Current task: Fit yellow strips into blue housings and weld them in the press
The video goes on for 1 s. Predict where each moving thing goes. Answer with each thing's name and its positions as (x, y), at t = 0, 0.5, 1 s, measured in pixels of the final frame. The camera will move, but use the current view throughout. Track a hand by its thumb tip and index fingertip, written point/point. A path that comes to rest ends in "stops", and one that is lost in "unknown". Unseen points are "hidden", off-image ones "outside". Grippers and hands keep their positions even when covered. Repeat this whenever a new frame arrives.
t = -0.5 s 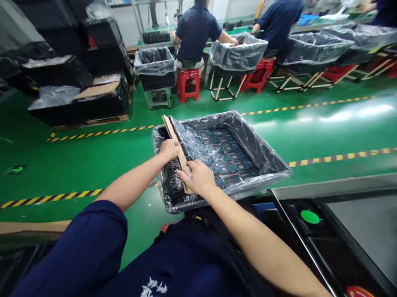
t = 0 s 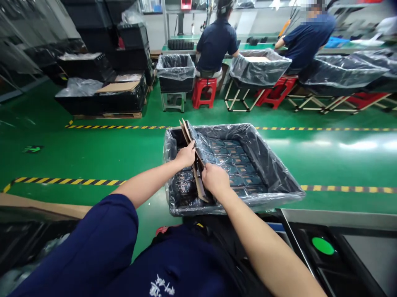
cardboard sheet with plastic film: (201, 156) (203, 151) (201, 148)
left hand: (195, 149)/(195, 142) (185, 151)/(189, 142) (180, 149)/(185, 142)

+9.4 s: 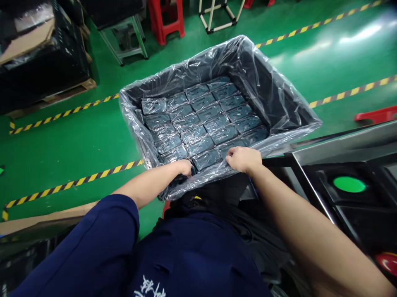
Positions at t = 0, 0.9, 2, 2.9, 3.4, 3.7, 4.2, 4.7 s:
stack of blue housings: (181, 174) (197, 148) (189, 167) (187, 171) (187, 173) (187, 175) (185, 172) (188, 172)
clear plastic bag: (181, 174) (197, 148) (186, 168) (182, 173) (184, 175) (183, 176) (179, 173) (185, 174)
left hand: (190, 179)/(191, 172) (197, 157)/(196, 148) (183, 177)/(186, 168) (188, 181)/(187, 172) (182, 169)/(184, 173) (183, 171)/(185, 175) (167, 158)/(174, 159) (191, 187)/(193, 166)
right hand: (228, 157)/(228, 157) (200, 157)/(198, 144) (195, 173)/(190, 172) (190, 174)/(188, 179) (196, 173)/(191, 167) (193, 173)/(186, 169) (195, 176)/(188, 177) (196, 171)/(189, 174)

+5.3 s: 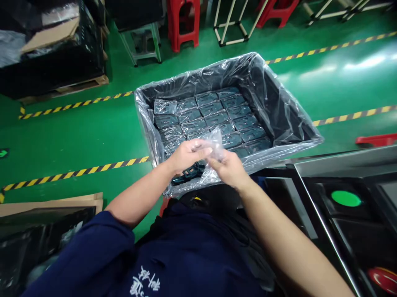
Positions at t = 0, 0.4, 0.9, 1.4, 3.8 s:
clear plastic bag: (212, 151) (231, 145) (229, 145) (230, 145) (235, 141)
stack of blue housings: (181, 157) (181, 157) (181, 155) (183, 157) (203, 153)
clear plastic bag: (181, 157) (181, 157) (181, 155) (183, 157) (206, 152)
left hand: (212, 150)/(213, 147) (189, 164)/(190, 153) (189, 157)/(191, 155) (187, 164)/(190, 152) (190, 161)/(187, 152)
right hand: (205, 157)/(204, 153) (239, 154)/(236, 154) (239, 154)/(236, 154) (240, 154)/(236, 153) (224, 149)/(224, 141)

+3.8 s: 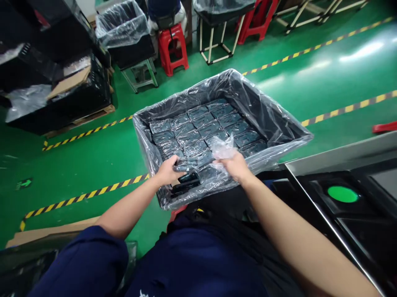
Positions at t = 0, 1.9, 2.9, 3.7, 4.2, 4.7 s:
clear plastic bag: (223, 148) (200, 173) (178, 205) (192, 179) (216, 153) (204, 148)
stack of blue housings: (191, 163) (183, 176) (173, 181) (172, 179) (175, 188) (175, 188)
clear plastic bag: (194, 163) (181, 175) (166, 182) (166, 169) (181, 169) (189, 157)
left hand: (185, 173)/(182, 164) (182, 184)/(182, 174) (164, 198)/(175, 169) (170, 166)/(173, 170) (193, 169)/(196, 166) (204, 154)/(203, 155)
right hand: (214, 157)/(214, 150) (193, 176)/(192, 168) (177, 189)/(173, 191) (187, 176)/(184, 176) (201, 157)/(204, 157) (190, 167)/(191, 156)

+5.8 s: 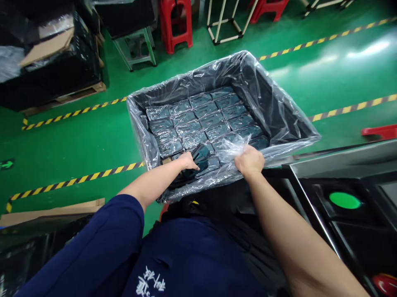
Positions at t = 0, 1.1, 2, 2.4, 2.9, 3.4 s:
stack of blue housings: (195, 161) (179, 172) stops
left hand: (200, 171)/(191, 158) (182, 153)/(183, 149) (180, 151)/(181, 150) (178, 152)/(182, 152) (182, 152)/(181, 153) (183, 150)/(181, 152)

